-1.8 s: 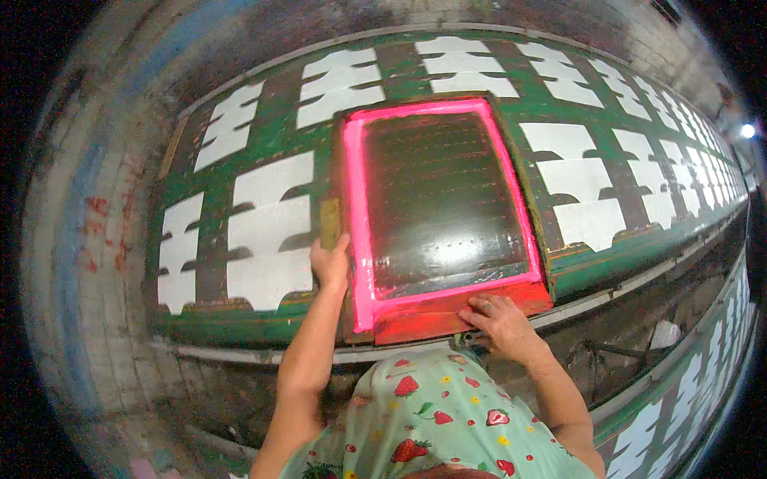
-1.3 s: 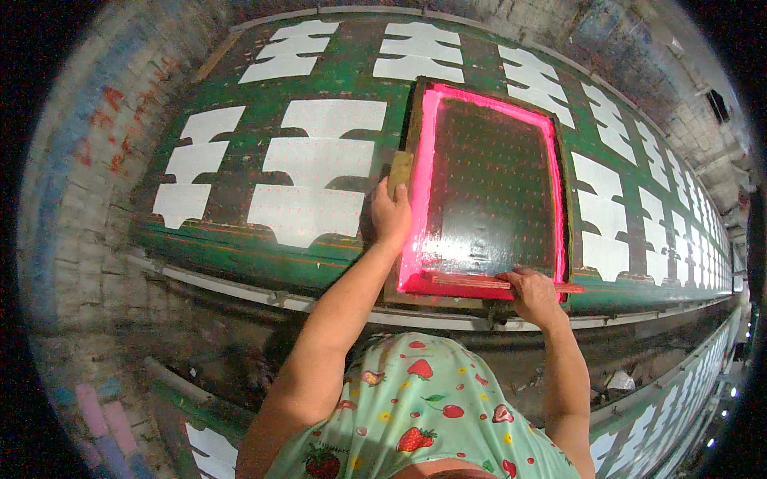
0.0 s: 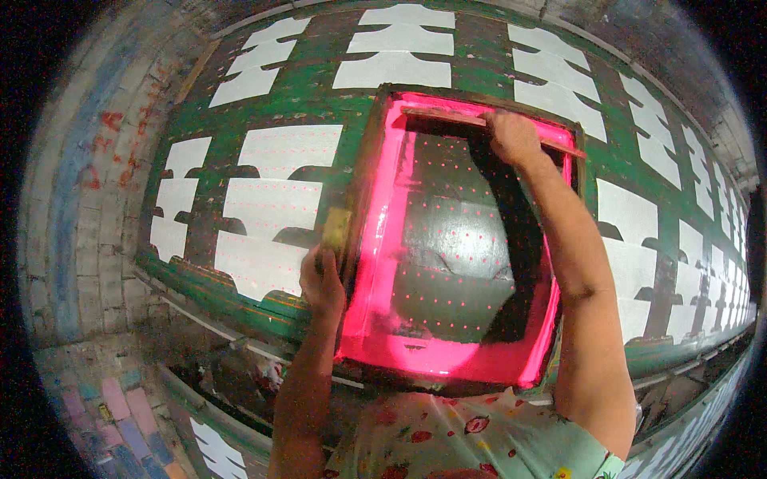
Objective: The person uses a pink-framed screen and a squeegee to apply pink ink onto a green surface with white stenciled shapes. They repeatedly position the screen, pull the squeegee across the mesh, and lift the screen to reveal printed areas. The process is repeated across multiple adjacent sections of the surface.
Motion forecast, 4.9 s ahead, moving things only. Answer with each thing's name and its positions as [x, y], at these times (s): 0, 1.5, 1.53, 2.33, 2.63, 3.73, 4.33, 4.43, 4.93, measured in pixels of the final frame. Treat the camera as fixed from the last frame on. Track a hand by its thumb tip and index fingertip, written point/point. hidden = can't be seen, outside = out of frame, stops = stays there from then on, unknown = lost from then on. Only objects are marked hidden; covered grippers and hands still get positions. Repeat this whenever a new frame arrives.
wooden printing screen with pink border: [461, 237] [471, 252] [473, 251] [531, 229] [592, 251] [614, 273] [622, 282] [623, 284] [620, 278]
red wooden squeegee: [495, 128] [445, 371] [447, 370] [451, 360] [527, 370] [599, 370] [606, 364] [605, 367] [621, 298]
left hand: [327, 251]/[326, 247] [356, 240]/[346, 232] [356, 240]/[346, 231] [338, 197]/[320, 179] [450, 232]/[433, 213] [549, 276]/[537, 268] [551, 272]/[532, 257] [555, 274]/[536, 258] [549, 279]/[531, 263]
right hand: [495, 134]/[486, 120] [429, 386]/[442, 367] [429, 388]/[443, 366] [558, 343]/[565, 318] [606, 343]/[615, 323] [610, 389]/[614, 373] [616, 375]/[612, 359] [613, 378]/[611, 363] [629, 305]/[626, 291]

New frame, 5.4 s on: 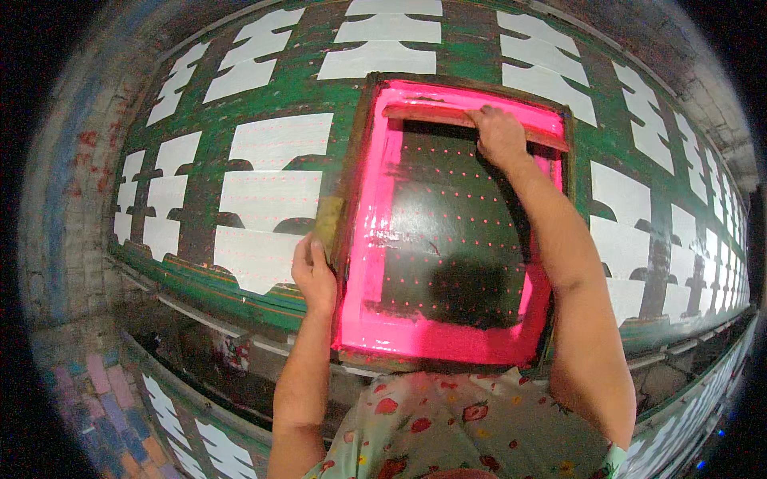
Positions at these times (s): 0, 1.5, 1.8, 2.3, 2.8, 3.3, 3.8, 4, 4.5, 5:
wooden printing screen with pink border: [455, 222] [460, 232] [459, 229] [488, 230] [600, 252] [620, 259] [618, 257] [619, 263] [618, 263] [608, 252]
red wooden squeegee: [478, 123] [449, 340] [432, 345] [456, 343] [570, 352] [590, 351] [596, 341] [600, 335] [599, 339] [624, 227]
left hand: [316, 240]/[314, 233] [350, 229]/[337, 225] [348, 226]/[338, 217] [350, 208]/[338, 199] [517, 256]/[502, 245] [545, 262]/[531, 252] [556, 259]/[534, 254] [557, 258]/[534, 247] [549, 258]/[532, 240] [531, 265]/[519, 250]
right hand: [485, 132]/[472, 112] [445, 355]/[442, 336] [492, 336]/[507, 319] [548, 315]/[567, 297] [627, 323]/[639, 309] [643, 329]/[653, 315] [613, 360]/[610, 346] [613, 349]/[607, 332] [609, 348]/[607, 334] [627, 232]/[622, 216]

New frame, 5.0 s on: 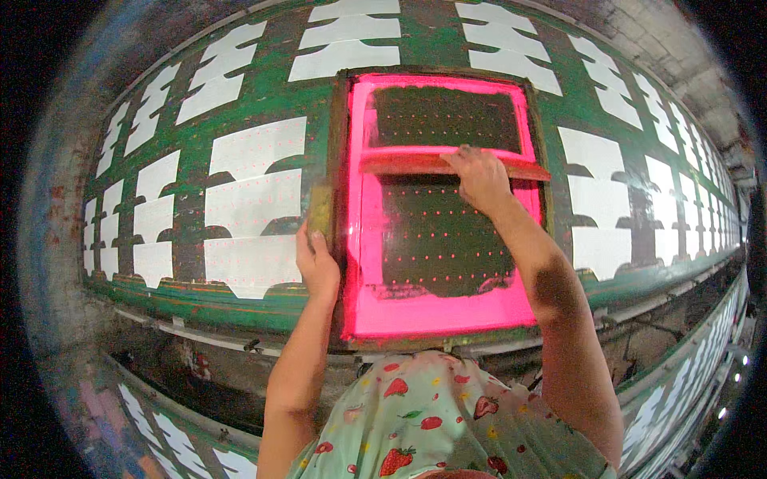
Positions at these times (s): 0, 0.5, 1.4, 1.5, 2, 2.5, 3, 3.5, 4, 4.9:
wooden printing screen with pink border: [441, 201] [440, 194] [444, 199] [446, 202] [447, 204] [476, 202] [581, 207] [601, 213] [596, 212] [594, 212]
red wooden squeegee: [457, 166] [449, 91] [457, 252] [455, 278] [451, 324] [460, 312] [571, 306] [592, 300] [594, 294] [597, 278]
left hand: [315, 232]/[309, 220] [310, 235]/[312, 229] [313, 217]/[310, 219] [318, 216]/[311, 219] [339, 217]/[325, 211] [338, 190]/[323, 183] [500, 218]/[482, 209] [535, 222]/[520, 215] [537, 219]/[517, 214] [529, 179]/[513, 184]
right hand: [464, 172]/[449, 154] [456, 95]/[437, 84] [466, 261]/[451, 250] [462, 291]/[453, 280] [472, 321]/[482, 298] [538, 282]/[547, 267] [619, 274]/[626, 264] [632, 281]/[640, 268] [614, 310]/[610, 294] [608, 283]/[601, 268]

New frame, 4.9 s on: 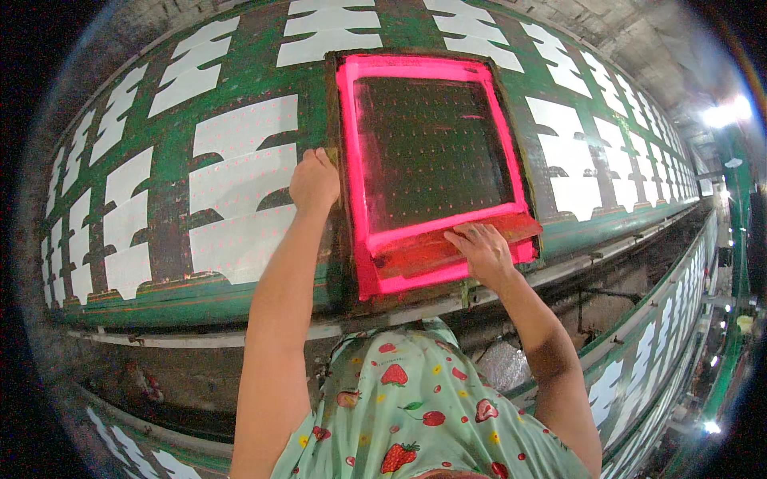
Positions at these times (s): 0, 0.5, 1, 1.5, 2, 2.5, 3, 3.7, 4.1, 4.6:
wooden printing screen with pink border: [429, 168] [429, 161] [423, 155] [426, 160] [431, 165] [432, 166] [475, 154] [564, 163] [556, 163] [568, 162]
red wooden squeegee: [458, 245] [432, 117] [426, 65] [434, 98] [459, 231] [458, 276] [489, 259] [577, 244] [584, 240] [586, 229]
left hand: [320, 150]/[314, 160] [313, 159]/[307, 173] [309, 164]/[302, 179] [309, 162]/[303, 177] [313, 151]/[304, 164] [335, 185]/[309, 186] [366, 152]/[344, 145] [514, 175]/[499, 167] [512, 177]/[499, 172] [518, 167]/[498, 171]
right hand: [467, 250]/[449, 231] [438, 124]/[421, 108] [431, 71]/[415, 63] [436, 100]/[426, 96] [462, 237]/[447, 225] [475, 270]/[480, 241] [537, 223]/[541, 211] [603, 218]/[603, 209] [600, 242]/[605, 223] [591, 231]/[583, 223]

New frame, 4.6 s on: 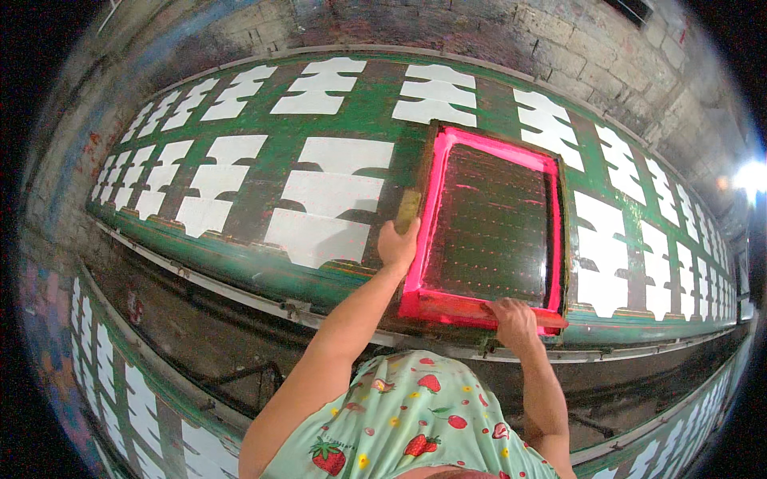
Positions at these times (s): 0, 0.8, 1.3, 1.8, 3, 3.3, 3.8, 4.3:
wooden printing screen with pink border: [494, 230] [490, 235] [486, 235] [483, 233] [485, 240] [482, 228] [543, 235] [585, 257]
red wooden squeegee: [491, 313] [499, 269] [502, 175] [503, 152] [490, 327] [482, 324] [539, 328] [580, 340]
left hand: [415, 223]/[397, 225] [402, 223]/[391, 214] [385, 229]/[382, 230] [383, 231]/[382, 235] [408, 225]/[385, 223] [413, 211]/[398, 202] [478, 216]/[457, 204] [541, 253]/[527, 242]
right hand: [500, 318]/[489, 304] [506, 277]/[498, 260] [505, 179]/[497, 170] [509, 156]/[498, 146] [484, 333]/[485, 318] [536, 316]/[552, 297] [588, 311]/[597, 302] [623, 322]/[631, 313]

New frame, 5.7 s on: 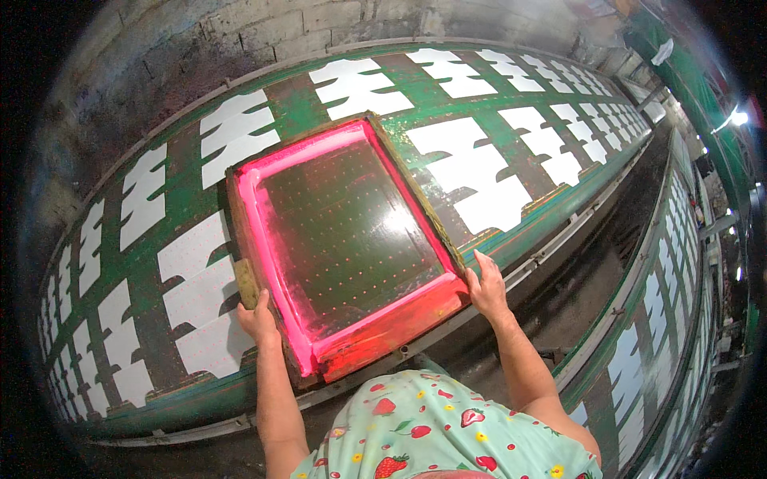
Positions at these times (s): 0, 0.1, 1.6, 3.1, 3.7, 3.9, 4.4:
left hand: [264, 290]/[243, 300] [261, 291]/[244, 299] [256, 424]/[250, 429] [284, 477]/[285, 476] [265, 432]/[264, 430] [307, 396]/[308, 400] [366, 478]/[370, 477]
right hand: [467, 271]/[477, 250] [469, 262]/[477, 239] [389, 161]/[386, 142] [394, 140]/[395, 127] [405, 163]/[404, 147] [432, 161]/[431, 143] [425, 331]/[408, 325]

